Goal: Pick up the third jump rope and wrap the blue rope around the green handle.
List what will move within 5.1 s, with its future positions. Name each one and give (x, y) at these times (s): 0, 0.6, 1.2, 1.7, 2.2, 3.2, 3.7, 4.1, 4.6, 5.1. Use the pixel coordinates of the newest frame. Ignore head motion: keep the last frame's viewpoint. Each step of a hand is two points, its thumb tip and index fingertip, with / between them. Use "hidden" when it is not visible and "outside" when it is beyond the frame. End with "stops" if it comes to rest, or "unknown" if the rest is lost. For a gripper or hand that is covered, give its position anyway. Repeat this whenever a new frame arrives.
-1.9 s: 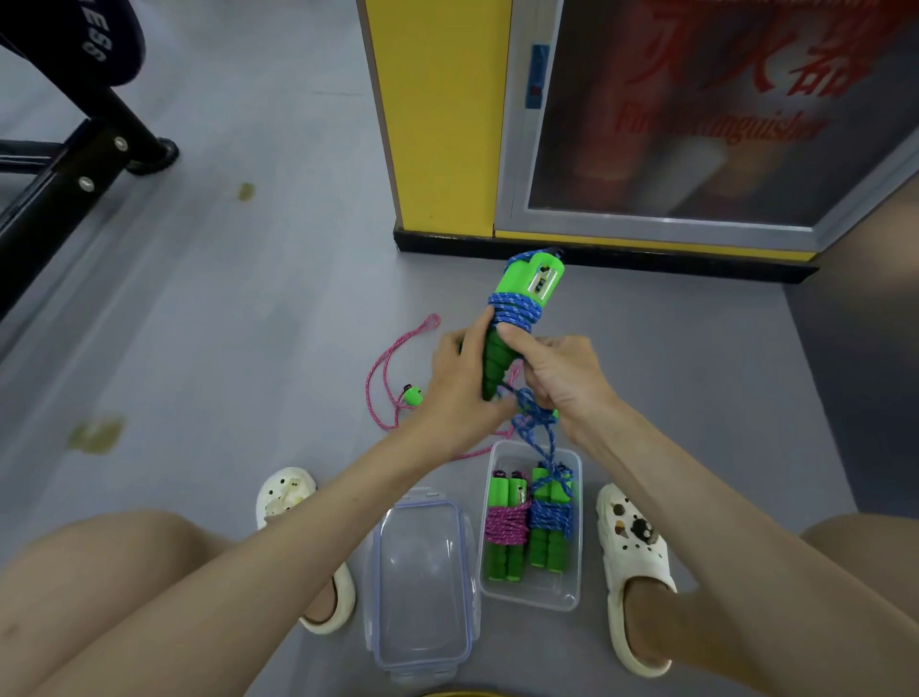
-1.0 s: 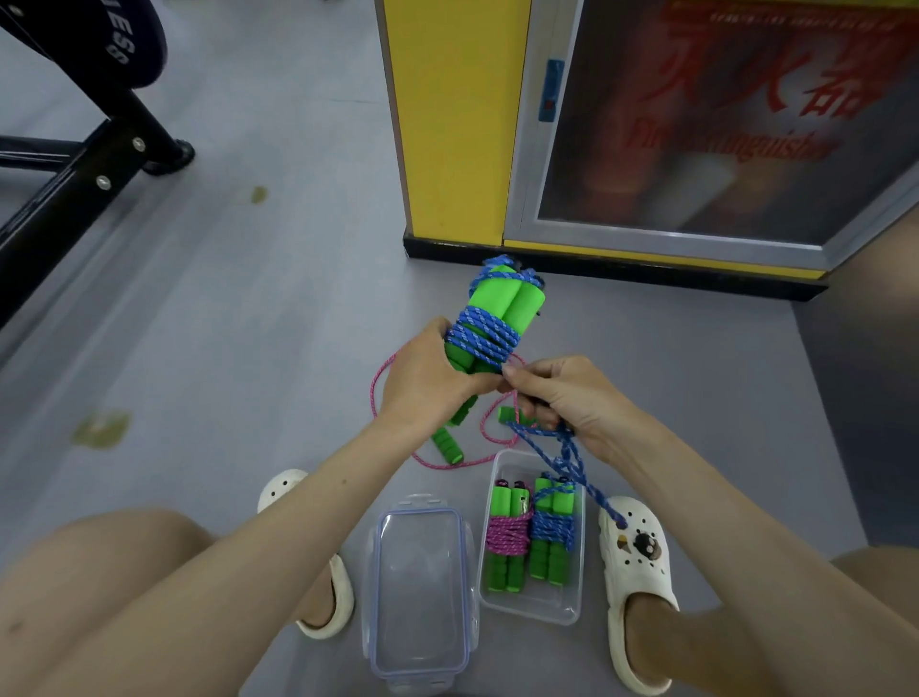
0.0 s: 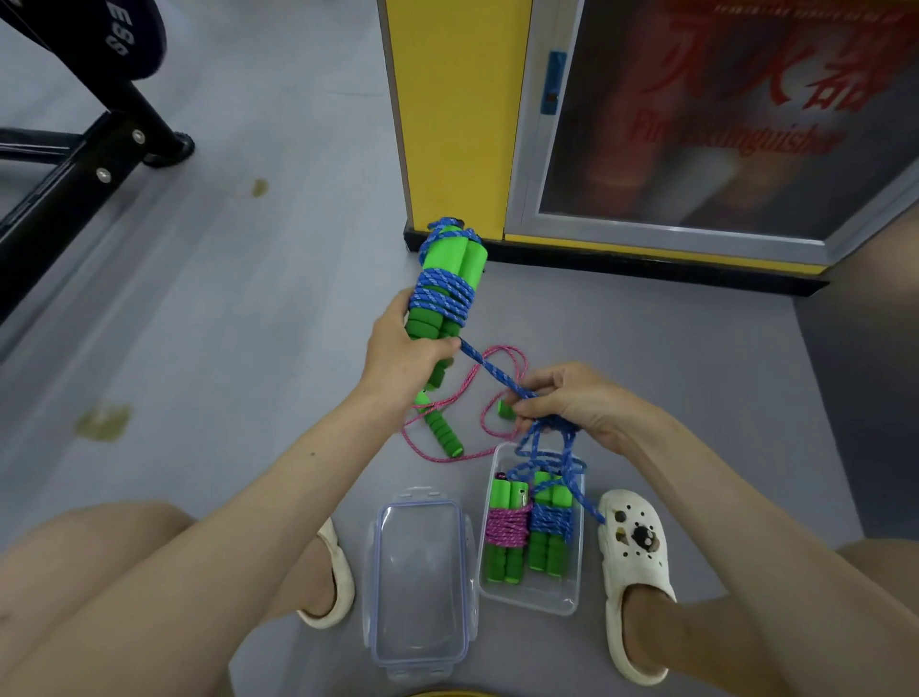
blue jump rope with green handles: (442, 296) (390, 298) (387, 299) (371, 301) (359, 303) (295, 302) (303, 308) (371, 300) (496, 324) (477, 322)
left hand: (458, 345)/(440, 295) (407, 346)/(386, 298) (403, 343)/(382, 300) (390, 343)/(367, 303) (382, 343)/(354, 306) (318, 343)/(288, 300) (318, 345)/(291, 302) (385, 343)/(364, 293) (499, 378)/(490, 324) (483, 375)/(474, 321)
right hand: (516, 414)/(507, 406) (555, 413)/(537, 381) (586, 370)/(557, 368) (560, 414)/(556, 410) (612, 376)/(603, 382) (703, 422)/(693, 390) (740, 416)/(717, 407) (680, 395)/(684, 386) (556, 374)/(543, 345) (499, 373)/(497, 383)

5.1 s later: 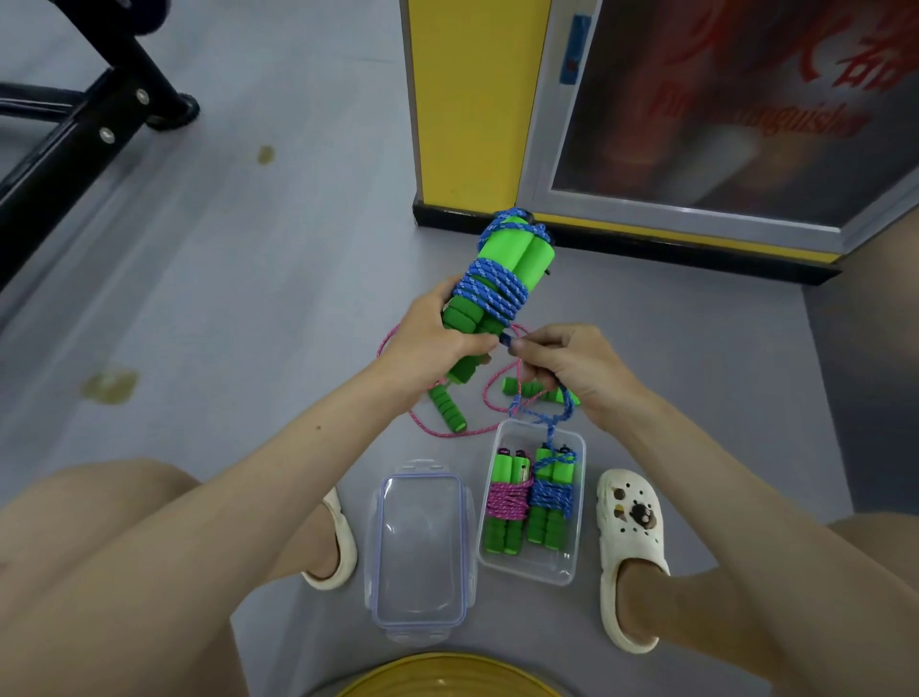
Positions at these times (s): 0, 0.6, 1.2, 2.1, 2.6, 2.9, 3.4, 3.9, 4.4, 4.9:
blue jump rope with green handles: (491, 290) (514, 311) (532, 297) (530, 297) (536, 294) (528, 293) (526, 293) (541, 288) (519, 303) (457, 284)
left hand: (496, 344)/(489, 289) (495, 358)/(501, 289) (521, 353)/(517, 262) (496, 352)/(505, 269) (477, 350)/(504, 285) (451, 366)/(485, 290) (460, 337)/(483, 281) (485, 364)/(513, 295) (522, 321)/(511, 323) (477, 298)/(463, 291)
right hand: (511, 343)/(509, 353) (506, 349)/(503, 356) (527, 338)/(520, 352) (521, 338)/(510, 355) (503, 340)/(499, 361) (503, 334)/(491, 349) (500, 349)/(487, 350) (524, 289)/(516, 334) (517, 324)/(517, 364) (531, 360)/(522, 368)

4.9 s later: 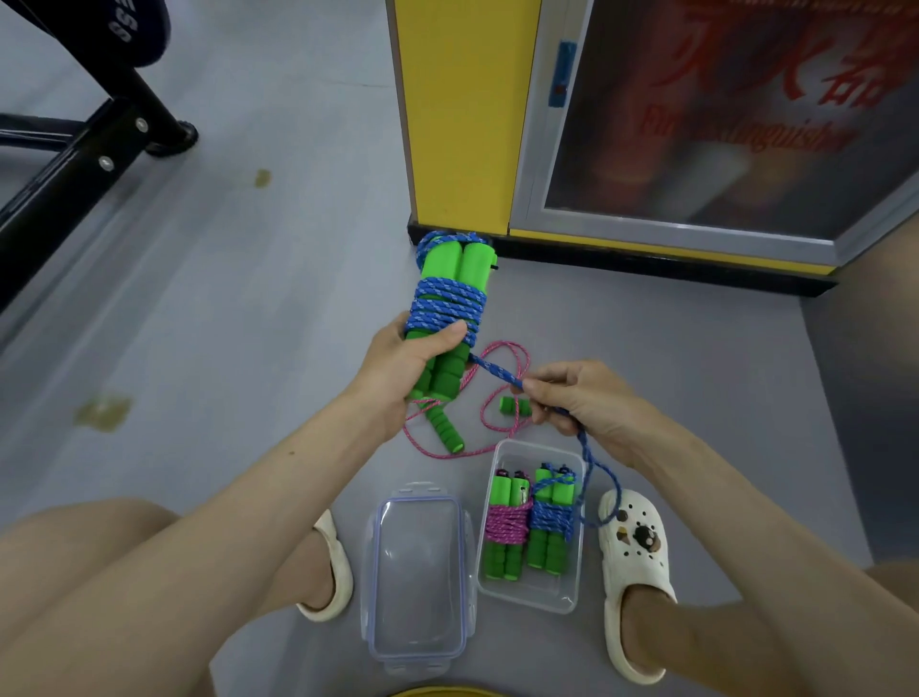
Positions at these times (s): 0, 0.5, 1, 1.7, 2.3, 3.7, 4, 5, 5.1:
blue jump rope with green handles: (447, 310) (420, 306) (437, 300) (482, 326) (448, 314) (361, 311) (352, 314) (328, 323) (332, 326)
left hand: (467, 325)/(454, 317) (442, 317)/(429, 308) (459, 317)/(448, 306) (497, 347)/(489, 334) (465, 330)/(457, 323) (382, 317)/(380, 325) (374, 318)/(371, 329) (354, 324)/(340, 330) (357, 327)/(341, 332)
right hand: (523, 386)/(515, 395) (545, 413)/(543, 414) (555, 429)/(540, 415) (514, 365)/(515, 366) (579, 393)/(568, 383) (625, 404)/(647, 416) (629, 400)/(631, 410) (663, 411)/(652, 433) (662, 423)/(644, 433)

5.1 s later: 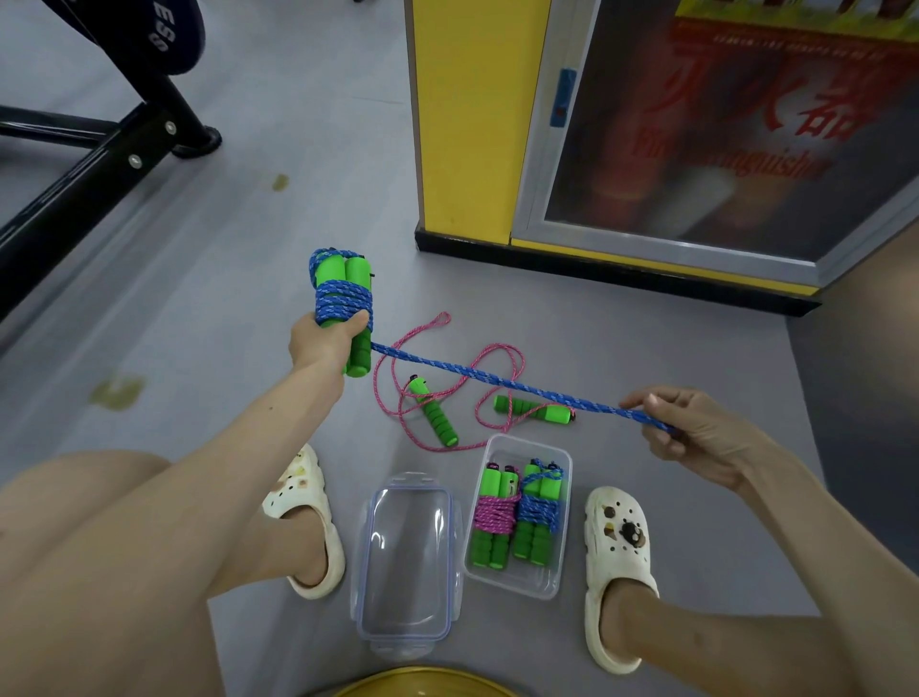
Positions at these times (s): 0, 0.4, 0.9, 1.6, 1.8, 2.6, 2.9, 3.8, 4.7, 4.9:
blue jump rope with green handles: (343, 305) (347, 307) (347, 309) (358, 312) (358, 311) (366, 306) (373, 310) (356, 307) (401, 311) (444, 316)
left hand: (365, 312)/(350, 316) (367, 314)/(350, 318) (369, 314)/(351, 319) (379, 318)/(360, 320) (379, 318)/(359, 319) (387, 314)/(363, 314) (392, 319)/(368, 319) (378, 316)/(353, 318) (420, 322)/(402, 322) (460, 333)/(447, 330)
right hand: (631, 399)/(618, 413) (667, 403)/(628, 409) (650, 370)/(637, 382) (669, 365)/(647, 379) (661, 369)/(647, 366) (668, 383)/(673, 390) (674, 380)/(687, 383) (630, 387)/(629, 405) (617, 360)/(606, 361) (546, 376)/(538, 369)

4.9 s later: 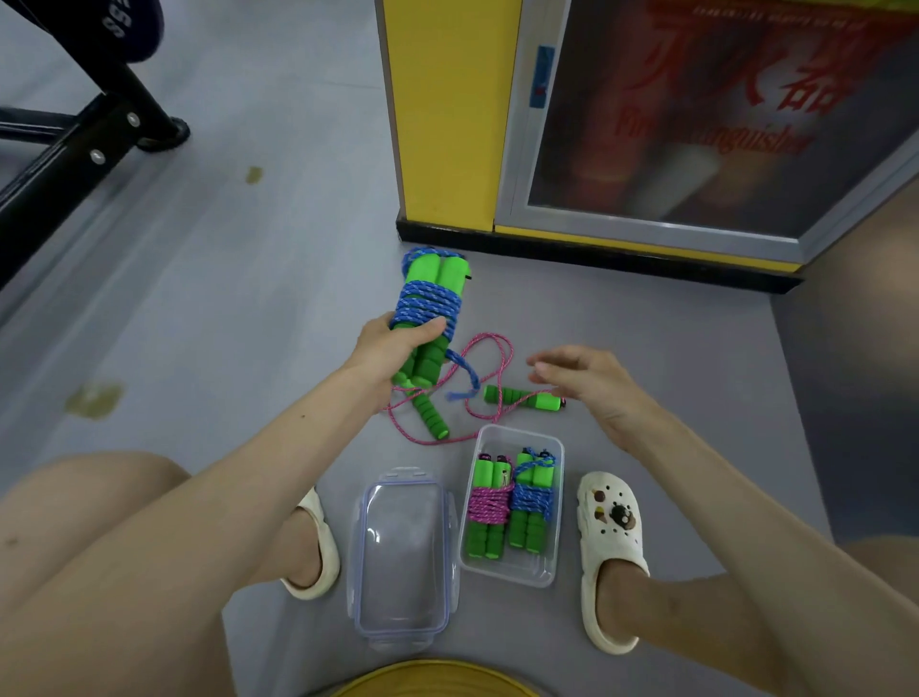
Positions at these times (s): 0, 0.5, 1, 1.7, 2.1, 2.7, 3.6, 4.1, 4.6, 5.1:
blue jump rope with green handles: (428, 309) (476, 312) (498, 341) (493, 358) (487, 354) (507, 353) (475, 355) (504, 360) (482, 352) (475, 343)
left hand: (445, 325)/(432, 323) (490, 336)/(473, 318) (479, 371)/(480, 323) (503, 368)/(510, 372) (501, 382)/(474, 364) (508, 382)/(490, 337) (481, 379)/(470, 321) (493, 383)/(494, 334) (509, 383)/(494, 363) (513, 378)/(478, 331)
right hand: (534, 366)/(526, 359) (501, 361)/(495, 387) (505, 358)/(503, 378) (524, 347)/(532, 375) (516, 366)/(514, 402) (515, 327)/(524, 371) (511, 358)/(502, 395) (506, 336)/(525, 372) (503, 345)/(512, 373) (502, 333)/(517, 370)

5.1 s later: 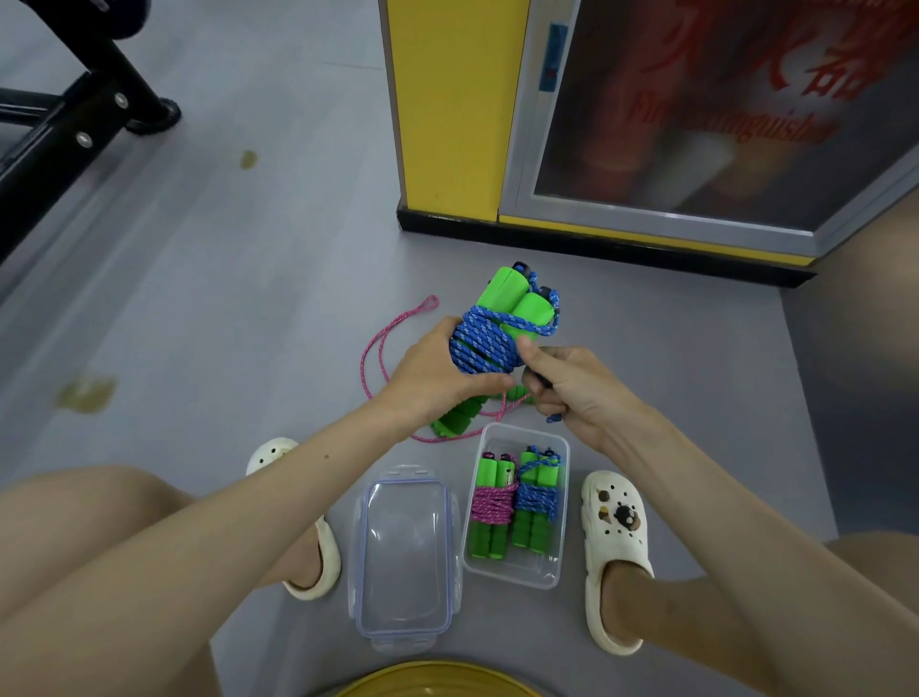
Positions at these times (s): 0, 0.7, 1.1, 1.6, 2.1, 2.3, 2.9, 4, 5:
left hand: (525, 384)/(486, 333) (517, 378)/(492, 333) (498, 321)/(494, 326) (493, 338)/(490, 332) (482, 352)/(485, 338) (482, 335)/(483, 334) (474, 334)/(469, 345) (476, 354)/(471, 360) (477, 350)/(476, 359)
right hand: (512, 336)/(528, 376) (506, 340)/(503, 354) (500, 342)/(500, 349) (524, 342)/(523, 332) (509, 339)/(508, 330) (502, 341)/(503, 324) (484, 349)/(491, 335) (496, 351)/(506, 344) (506, 349)/(504, 345)

